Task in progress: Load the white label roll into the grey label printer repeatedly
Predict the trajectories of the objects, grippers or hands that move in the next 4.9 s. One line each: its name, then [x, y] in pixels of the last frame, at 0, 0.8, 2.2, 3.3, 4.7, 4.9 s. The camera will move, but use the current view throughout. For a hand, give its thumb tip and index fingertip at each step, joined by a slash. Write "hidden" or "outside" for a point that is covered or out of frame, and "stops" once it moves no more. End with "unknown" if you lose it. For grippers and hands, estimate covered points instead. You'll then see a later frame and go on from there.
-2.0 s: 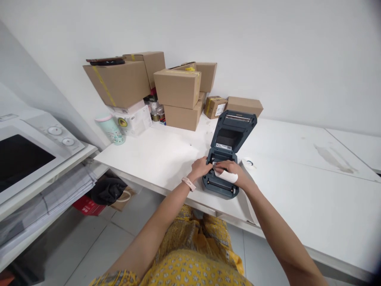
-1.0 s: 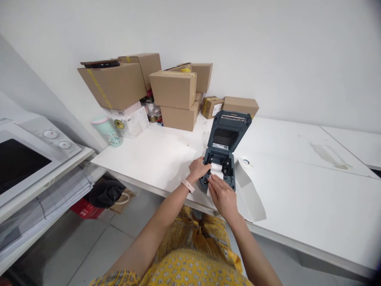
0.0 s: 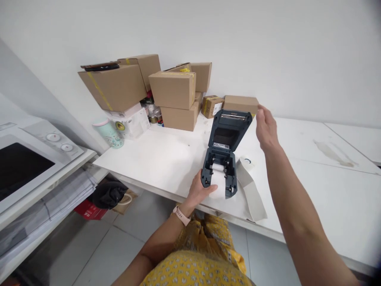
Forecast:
grey label printer: [221, 156] [221, 167] [220, 166] [222, 156] stops
small white label roll: [218, 168] [218, 168] [218, 168] [218, 168] hidden [268, 184]
left hand: [216, 187]/[206, 170] [209, 179]/[197, 168] [199, 183]/[200, 183] [211, 166]/[209, 154] [207, 164]/[207, 153] [207, 164]/[207, 153]
right hand: [260, 112]/[255, 110] [230, 190]/[225, 177] [224, 179]/[220, 175] [244, 116]/[251, 107] unknown

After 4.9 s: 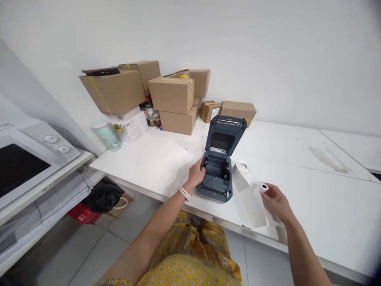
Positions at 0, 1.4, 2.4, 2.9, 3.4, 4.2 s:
large white label roll: [242, 168] hidden [215, 168] stops
left hand: [203, 168]/[203, 158] [202, 168]/[204, 158] [202, 168]/[204, 158] [203, 168]/[205, 159] [203, 168]/[205, 159] [209, 184]/[200, 172]

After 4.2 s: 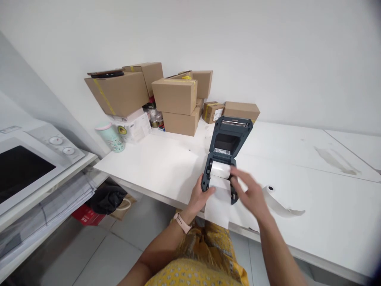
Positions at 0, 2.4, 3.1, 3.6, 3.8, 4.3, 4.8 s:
grey label printer: [222, 159] [221, 172] [222, 175] [223, 167] [223, 161] stops
right hand: [235, 178]/[230, 167] [229, 187]/[222, 181] [239, 198]/[242, 182] [243, 156]/[253, 138] [243, 128]/[253, 115] [216, 169]/[213, 157] [229, 176]/[218, 157]

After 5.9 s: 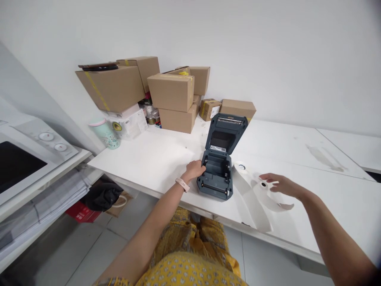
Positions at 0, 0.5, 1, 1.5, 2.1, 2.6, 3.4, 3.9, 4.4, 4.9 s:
grey label printer: [218, 156] [218, 157] [217, 159] [217, 158] [217, 157] [217, 157] [217, 158] [216, 158] [217, 160] [217, 169]
small white label roll: [263, 187] [250, 173] [216, 169] stops
left hand: [202, 167]/[202, 168] [203, 167]/[202, 167] [203, 167]/[202, 167] [203, 167]/[202, 167] [204, 168]/[202, 167] [206, 168]/[202, 167] [209, 167]/[203, 167] [211, 187]/[204, 172] [211, 196]/[199, 174] unknown
right hand: [269, 185]/[261, 179] [243, 177]/[231, 167] [210, 170]/[210, 169] [210, 172]/[206, 170] [209, 188]/[206, 179] [211, 190]/[206, 180] [210, 193]/[207, 181] [231, 173]/[228, 164] [242, 133]/[235, 127] [223, 194]/[219, 181]

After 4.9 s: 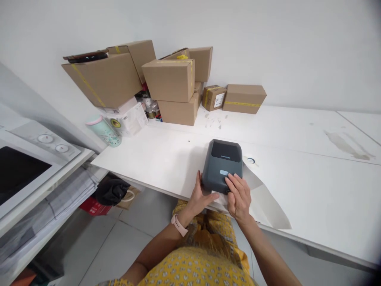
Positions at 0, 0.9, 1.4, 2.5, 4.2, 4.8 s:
grey label printer: [223, 165] [224, 165] [225, 165] [223, 156] [225, 150] [224, 152]
small white label roll: [220, 166] [220, 166] [220, 166] [220, 166] hidden [277, 189]
right hand: [231, 193]/[226, 179] [246, 191]/[234, 178] [232, 182]/[224, 174] [248, 130]/[266, 113] unknown

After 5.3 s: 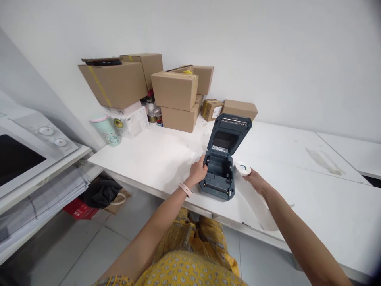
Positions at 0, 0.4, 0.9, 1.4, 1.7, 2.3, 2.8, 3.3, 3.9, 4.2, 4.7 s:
grey label printer: [220, 158] [220, 157] [220, 155] [219, 157] [219, 157] [220, 156] [220, 157] [220, 157] [220, 157] [221, 156] [220, 169]
large white label roll: [233, 168] [225, 166] [216, 165] [215, 165] [217, 167] [218, 166] [218, 167] [218, 167] [218, 168] [218, 168] hidden
left hand: [204, 165]/[203, 155] [204, 165]/[203, 155] [204, 165]/[203, 154] [204, 166]/[204, 155] [204, 166]/[205, 156] [204, 165]/[205, 158] [205, 165]/[205, 158] [205, 165]/[206, 159] [210, 181]/[204, 166] [210, 182]/[203, 166] [200, 176]/[195, 163]

